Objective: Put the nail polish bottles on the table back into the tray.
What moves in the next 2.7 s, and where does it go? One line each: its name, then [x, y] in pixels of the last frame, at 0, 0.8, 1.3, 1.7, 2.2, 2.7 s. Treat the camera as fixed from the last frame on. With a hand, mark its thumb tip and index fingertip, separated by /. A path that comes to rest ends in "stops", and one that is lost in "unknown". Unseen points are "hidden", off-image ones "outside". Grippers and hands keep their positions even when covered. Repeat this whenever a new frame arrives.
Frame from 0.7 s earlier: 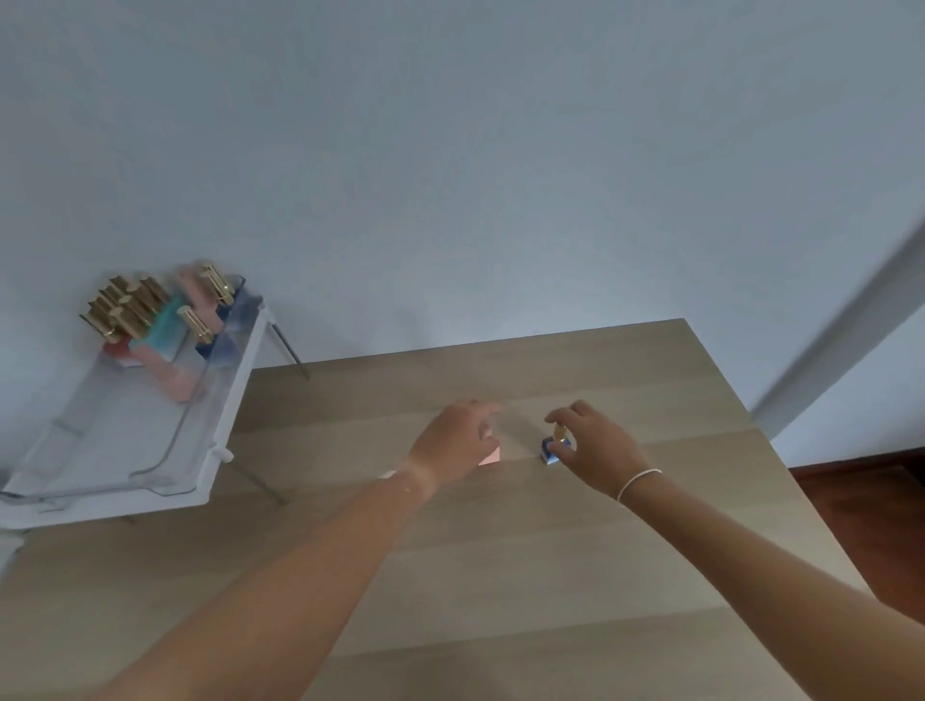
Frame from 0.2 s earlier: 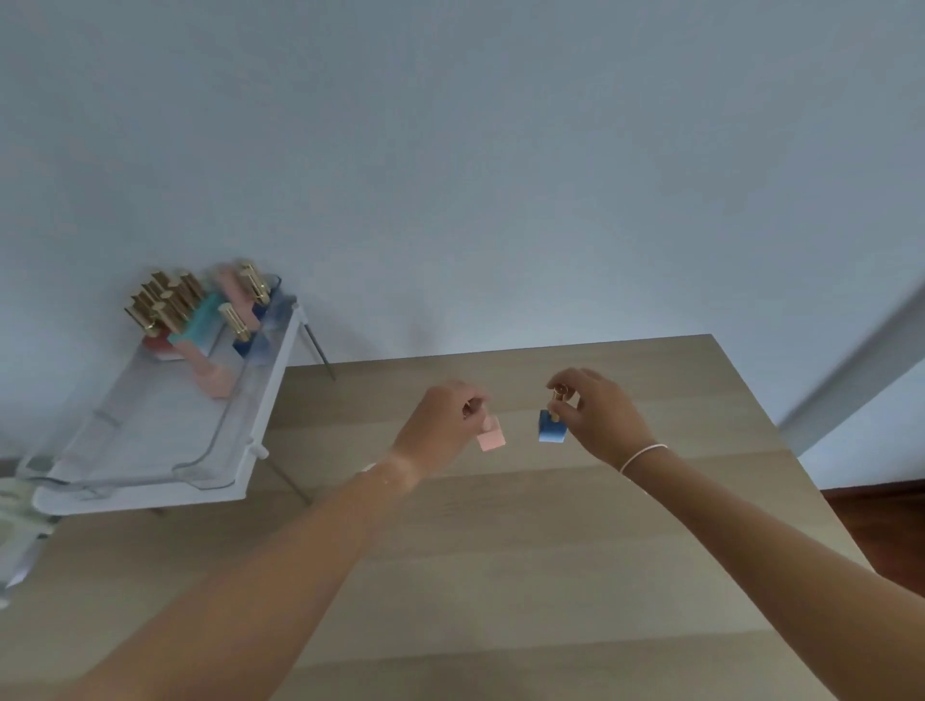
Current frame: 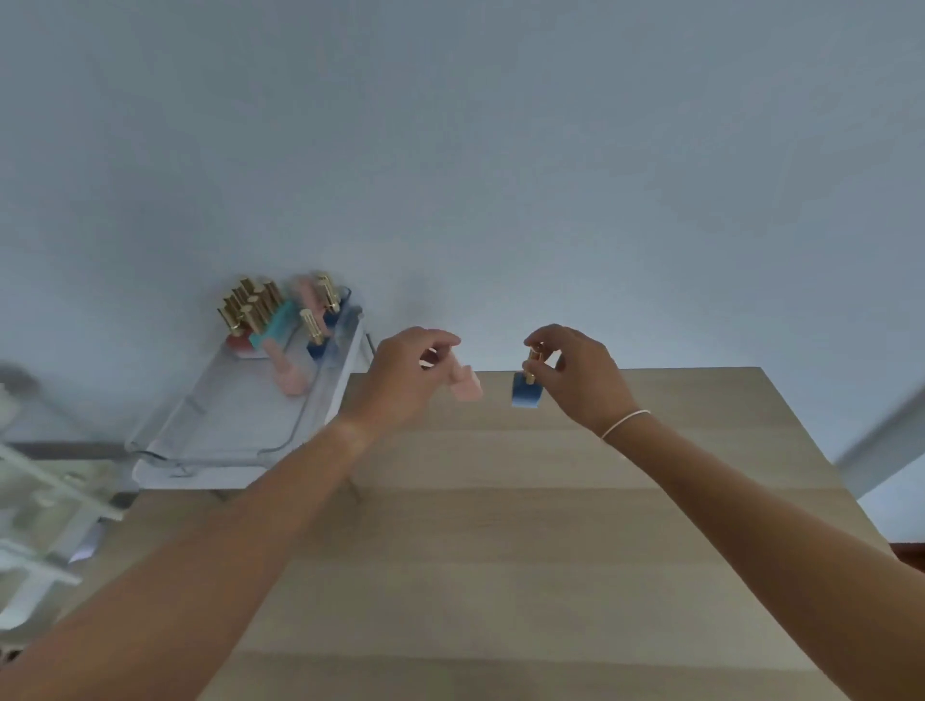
pink nail polish bottle: [464, 380] [230, 397] [258, 384] [262, 376] [279, 354] [289, 337]
blue nail polish bottle with gold cap: [528, 384] [279, 375] [298, 363] [304, 357] [312, 345] [317, 334]
left hand: [448, 358]/[458, 340] [230, 364]/[243, 345] [265, 368]/[272, 346] [275, 359]/[267, 340] [288, 342]/[286, 324] [292, 322]/[295, 304]
right hand: [529, 363]/[525, 347] [273, 351]/[278, 337] [294, 348]/[301, 332] [309, 340]/[305, 325] [316, 328]/[313, 313] [319, 316]/[320, 301]

